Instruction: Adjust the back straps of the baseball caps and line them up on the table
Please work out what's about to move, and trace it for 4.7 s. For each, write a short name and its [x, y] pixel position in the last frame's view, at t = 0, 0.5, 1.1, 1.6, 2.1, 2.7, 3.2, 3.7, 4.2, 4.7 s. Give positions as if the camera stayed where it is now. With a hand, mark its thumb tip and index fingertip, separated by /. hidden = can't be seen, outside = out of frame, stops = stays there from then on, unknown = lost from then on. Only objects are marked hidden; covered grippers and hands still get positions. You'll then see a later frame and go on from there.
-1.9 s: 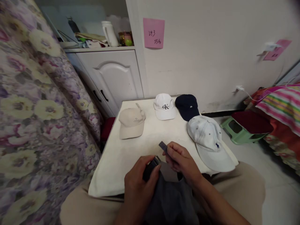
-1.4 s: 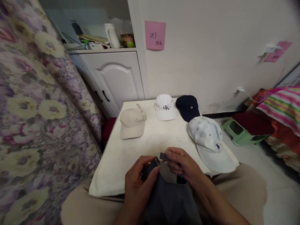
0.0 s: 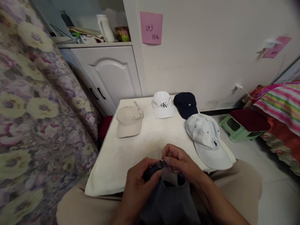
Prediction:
left hand: [162, 170]/[163, 167] [163, 169]/[164, 166] [166, 171]/[167, 168] [164, 169]/[164, 164] [164, 171]/[163, 165] [162, 169]/[160, 163] [162, 172]/[159, 167] [161, 166]/[157, 174] [159, 170]/[152, 177] [156, 168]/[155, 175]
right hand: [164, 160]/[165, 160] [166, 158]/[166, 159] [167, 161]/[167, 160] [167, 162]/[167, 161] [167, 165]/[168, 162] [164, 172]/[162, 161] [163, 171]/[161, 164] [162, 175]/[160, 165] [163, 177]/[162, 168] [164, 178]/[162, 169]

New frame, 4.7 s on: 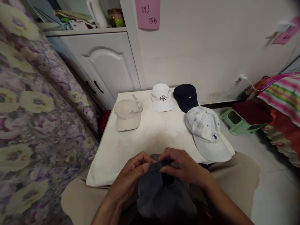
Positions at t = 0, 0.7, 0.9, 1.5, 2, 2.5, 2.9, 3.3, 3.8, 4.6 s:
gray baseball cap with white lettering: [165, 192] [168, 194] [171, 193] [174, 192] [172, 189] [172, 178] [173, 180] [174, 181] stops
left hand: [152, 163]/[151, 168] [160, 169]/[154, 172] [162, 169]/[155, 172] [166, 169]/[158, 171] [165, 166]/[157, 169] [164, 154]/[156, 157] [170, 153]/[162, 156] [171, 155]/[164, 158] [163, 154]/[164, 152] [160, 154]/[163, 156]
right hand: [160, 172]/[159, 163] [163, 177]/[161, 166] [168, 177]/[163, 166] [173, 173]/[168, 162] [169, 165]/[167, 159] [169, 153]/[166, 150] [170, 151]/[167, 145] [170, 160]/[169, 151] [172, 160]/[169, 154] [176, 152]/[174, 152]

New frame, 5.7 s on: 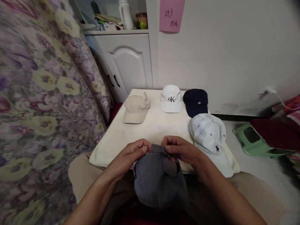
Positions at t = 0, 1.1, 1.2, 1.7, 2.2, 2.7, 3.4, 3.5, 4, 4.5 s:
left hand: [150, 146]/[151, 151] [163, 163]/[165, 162] [162, 162]/[163, 162] [162, 159]/[162, 160] [163, 158]/[160, 158] [165, 158]/[161, 157] [168, 159]/[162, 156] [169, 160]/[162, 156] [171, 163]/[164, 157] [170, 161]/[163, 155]
right hand: [165, 149]/[166, 151] [162, 152]/[163, 153] [163, 152]/[165, 152] [166, 146]/[167, 151] [164, 149]/[168, 152] [166, 152]/[169, 153] [169, 153]/[172, 154] [169, 154]/[170, 154] [170, 156]/[173, 158] [171, 150]/[170, 153]

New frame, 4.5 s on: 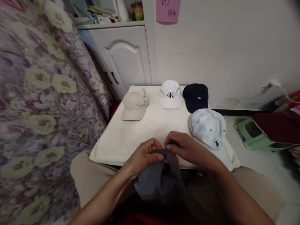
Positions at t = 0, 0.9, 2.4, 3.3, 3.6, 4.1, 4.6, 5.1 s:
gray baseball cap with white lettering: [158, 176] [160, 176] [165, 174] [162, 176] [162, 176] stops
left hand: [167, 158]/[160, 151] [166, 155]/[162, 146] [164, 145]/[163, 136] [160, 153]/[155, 158] [158, 156]/[156, 155] [153, 160]/[152, 158] [153, 158]/[151, 158] [156, 161]/[156, 158]
right hand: [168, 147]/[168, 150] [168, 151]/[162, 144] [165, 152]/[162, 144] [159, 158]/[159, 152] [160, 158]/[159, 152] [161, 158]/[161, 153] [161, 159]/[160, 154] [164, 162]/[160, 154]

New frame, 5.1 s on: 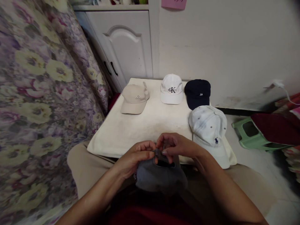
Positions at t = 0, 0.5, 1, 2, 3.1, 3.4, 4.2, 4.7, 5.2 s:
gray baseball cap with white lettering: [161, 172] [160, 170] [159, 170] [157, 170] [156, 171] [155, 172] [162, 165] [170, 161] [163, 136]
left hand: [156, 155]/[155, 152] [154, 155]/[154, 151] [155, 145]/[153, 153] [152, 148]/[150, 154] [153, 148]/[154, 147] [155, 148]/[148, 156] [151, 133]/[148, 141] [137, 136]/[142, 133] [140, 111]/[144, 109]
right hand: [163, 156]/[159, 148] [163, 152]/[159, 151] [162, 151]/[159, 149] [154, 159]/[155, 150] [158, 155]/[156, 146] [158, 159]/[155, 149] [177, 139]/[166, 135] [193, 129]/[175, 118] [184, 129]/[172, 133]

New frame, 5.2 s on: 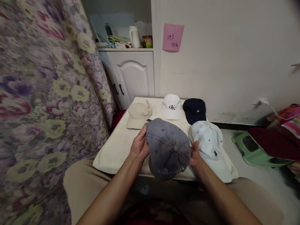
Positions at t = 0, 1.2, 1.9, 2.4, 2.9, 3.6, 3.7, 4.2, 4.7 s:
gray baseball cap with white lettering: [168, 148] [165, 152] [169, 139] [169, 138] [169, 137] [168, 135] [168, 135] [168, 136] [170, 138]
left hand: [148, 126]/[152, 124] [156, 139]/[157, 139] [159, 131]/[159, 128] [160, 134]/[159, 130] [160, 128]/[162, 126] unknown
right hand: [186, 141]/[176, 146] [181, 147]/[179, 143] [183, 136]/[183, 133] [180, 147]/[183, 141] [177, 151]/[181, 144] [177, 151]/[180, 142] [177, 151]/[180, 142] [177, 151]/[180, 143] [182, 151]/[183, 145]

